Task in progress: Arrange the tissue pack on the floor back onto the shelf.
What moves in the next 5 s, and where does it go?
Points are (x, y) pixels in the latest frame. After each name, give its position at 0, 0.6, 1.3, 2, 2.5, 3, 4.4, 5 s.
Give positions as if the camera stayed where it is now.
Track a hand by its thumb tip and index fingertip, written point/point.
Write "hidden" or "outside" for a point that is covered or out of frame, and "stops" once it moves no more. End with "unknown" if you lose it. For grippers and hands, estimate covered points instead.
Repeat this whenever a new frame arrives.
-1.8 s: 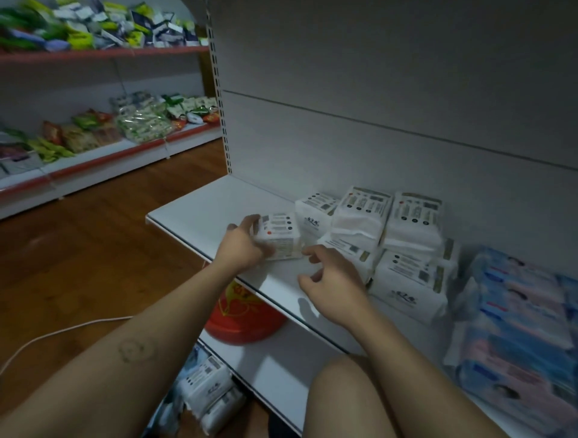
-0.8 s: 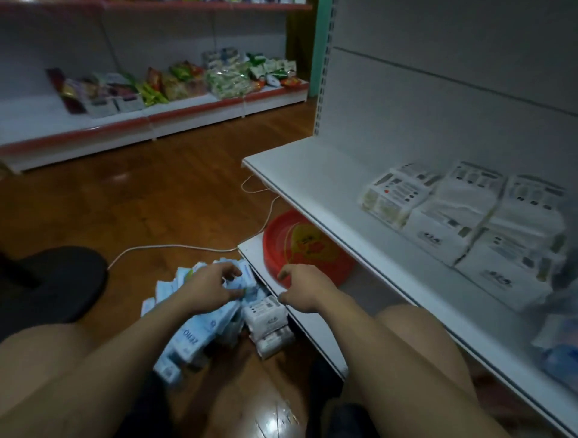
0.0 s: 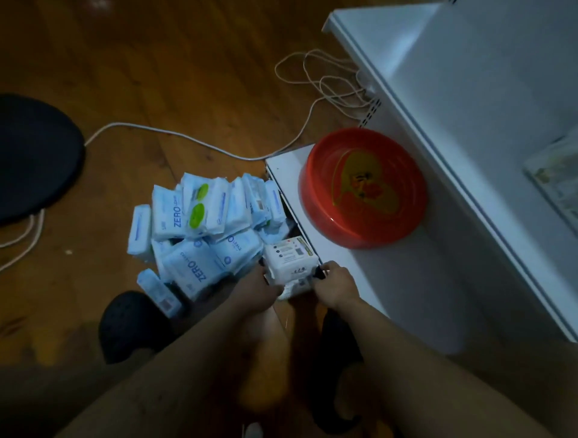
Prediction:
white tissue pack: (291, 258) (290, 265) (316, 245) outside outside outside stops
white tissue pack: (296, 287) (296, 287) (296, 287) (296, 287) (296, 287) (293, 278) (276, 276) (463, 169)
left hand: (282, 289)/(273, 278) (283, 263)/(280, 269) (320, 247)/(312, 254) outside (468, 303)/(450, 257) (309, 301)/(297, 273) (273, 270)/(251, 263) (480, 170)/(440, 168)
right hand: (309, 280)/(316, 272) (300, 264)/(306, 256) (342, 255)/(361, 256) outside outside (308, 309)/(315, 294) (285, 279)/(293, 278) (507, 201)/(516, 198)

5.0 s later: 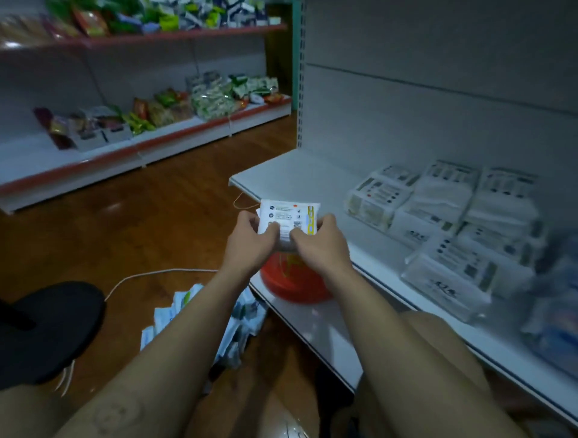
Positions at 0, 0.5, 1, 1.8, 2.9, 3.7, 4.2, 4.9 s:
white tissue pack: (288, 222) (363, 223) (380, 229) (403, 243) stops
blue ZERO tissue pack: (187, 299) (187, 299) (187, 299) (187, 299) (187, 299) (193, 302) (183, 214) (289, 147)
blue ZERO tissue pack: (214, 297) (214, 297) (214, 297) (214, 297) (214, 297) (215, 294) (217, 224) (344, 165)
left hand: (275, 221)/(263, 226) (362, 235)/(359, 217) (378, 242)/(380, 225) (162, 338)/(157, 300) (163, 329)/(150, 313) (205, 306)/(184, 311) (193, 217)/(181, 224) (300, 146)/(281, 156)
right hand: (291, 229)/(310, 226) (367, 232)/(390, 216) (391, 237)/(394, 218) (230, 325)/(238, 287) (206, 308)/(217, 300) (205, 305)/(214, 302) (209, 231)/(219, 223) (344, 155)/(351, 152)

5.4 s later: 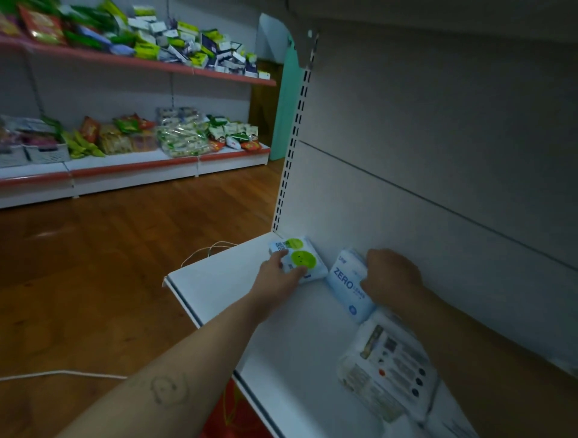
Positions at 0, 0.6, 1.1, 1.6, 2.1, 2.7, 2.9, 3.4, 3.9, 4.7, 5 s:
blue ZERO tissue pack: (298, 259) (294, 261) (294, 261) (294, 261) (294, 261) (294, 261) (294, 261) (294, 261) (294, 261) (285, 259) (283, 260)
blue ZERO tissue pack: outside outside outside outside outside outside outside (175, 336) (295, 312) (318, 301) (318, 301)
blue ZERO tissue pack: outside outside outside outside outside outside outside (228, 314) (320, 288) hidden hidden
left hand: (305, 266)/(289, 250) (271, 292)/(260, 269) (80, 427)/(77, 397) outside outside outside outside (195, 328)/(172, 336) (299, 304)/(282, 301) (266, 278)/(260, 261) (227, 271)/(223, 258)
right hand: (364, 278)/(370, 265) (331, 270)/(349, 247) (119, 386)/(142, 360) outside outside outside outside (216, 352)/(237, 321) (330, 300)/(337, 289) (282, 262)/(301, 242) (277, 275)/(292, 245)

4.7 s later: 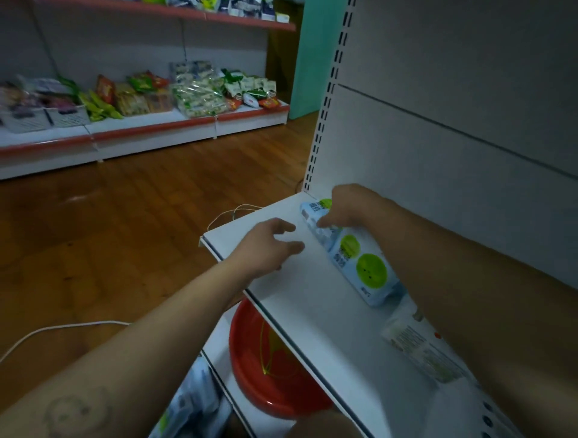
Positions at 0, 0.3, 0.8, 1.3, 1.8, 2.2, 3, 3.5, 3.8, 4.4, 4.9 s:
blue ZERO tissue pack: (320, 219) (316, 220) (328, 207) (326, 203) (343, 194) stops
blue ZERO tissue pack: outside outside outside outside outside outside outside outside outside (89, 400) (248, 267)
blue ZERO tissue pack: outside outside outside outside outside outside outside outside outside (181, 420) (317, 261)
left hand: (303, 238)/(294, 222) (262, 231)/(256, 219) (236, 227)/(232, 218) (212, 254)/(207, 244) (197, 274)/(192, 260) (77, 404)/(74, 378) outside outside outside (86, 431)/(39, 376) (254, 264)/(242, 256)
right hand: (317, 223)/(336, 202) (310, 236)/(325, 205) (341, 186)/(344, 179) (331, 208)/(347, 183) (236, 220)/(251, 183) (114, 391)/(140, 339) outside outside outside outside/(212, 416) (328, 267)/(335, 255)

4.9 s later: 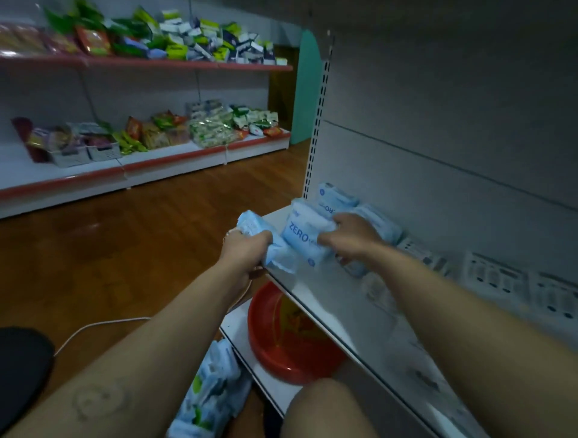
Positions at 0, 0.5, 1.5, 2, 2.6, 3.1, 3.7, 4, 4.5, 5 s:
blue ZERO tissue pack: (266, 241) (306, 209) stops
blue ZERO tissue pack: (309, 232) (322, 198) stops
blue ZERO tissue pack: (131, 402) (131, 402) (131, 402) (130, 398) (129, 394) (122, 382) (194, 267) (260, 250) (297, 225) (305, 227)
blue ZERO tissue pack: (166, 380) (166, 380) (166, 380) (166, 380) (164, 377) (158, 367) (244, 255) (331, 230) (336, 252) (339, 252)
left hand: (271, 237)/(262, 235) (314, 207)/(302, 209) (179, 320)/(172, 292) (135, 397)/(124, 379) (141, 401)/(125, 406) (137, 386)/(131, 388) (208, 266)/(203, 274) (261, 256)/(257, 263) (294, 227)/(290, 237) (291, 247)/(278, 243)
right hand: (316, 237)/(322, 232) (330, 204)/(342, 198) (203, 318)/(218, 285) (174, 383)/(190, 361) (140, 393)/(175, 368) (132, 383)/(165, 362) (241, 259)/(253, 255) (333, 233)/(347, 215) (340, 242)/(347, 231) (313, 239)/(322, 219)

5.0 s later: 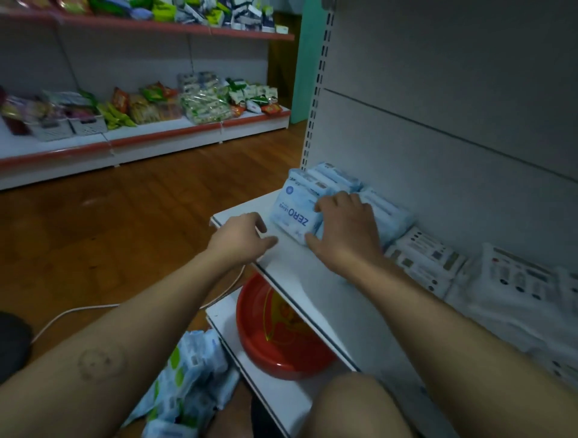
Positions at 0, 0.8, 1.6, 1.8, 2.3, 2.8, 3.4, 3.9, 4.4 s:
blue ZERO tissue pack: outside outside outside outside (114, 287) (300, 161) (344, 159) (340, 154) (329, 164)
blue ZERO tissue pack: (168, 436) (168, 436) outside (168, 437) (192, 270) (333, 159) (382, 193) (401, 187) (401, 187)
left hand: (279, 236)/(264, 230) (106, 434)/(89, 419) outside outside (131, 294)/(106, 301) (320, 160)/(295, 173) (358, 166)/(342, 170) (300, 194)/(288, 181) (70, 345)/(53, 320)
right hand: (304, 227)/(316, 204) (145, 422)/(161, 390) outside outside/(178, 435) (177, 299)/(195, 290) (328, 177)/(342, 179) (409, 178)/(419, 171) (330, 168)/(344, 144) (143, 333)/(162, 298)

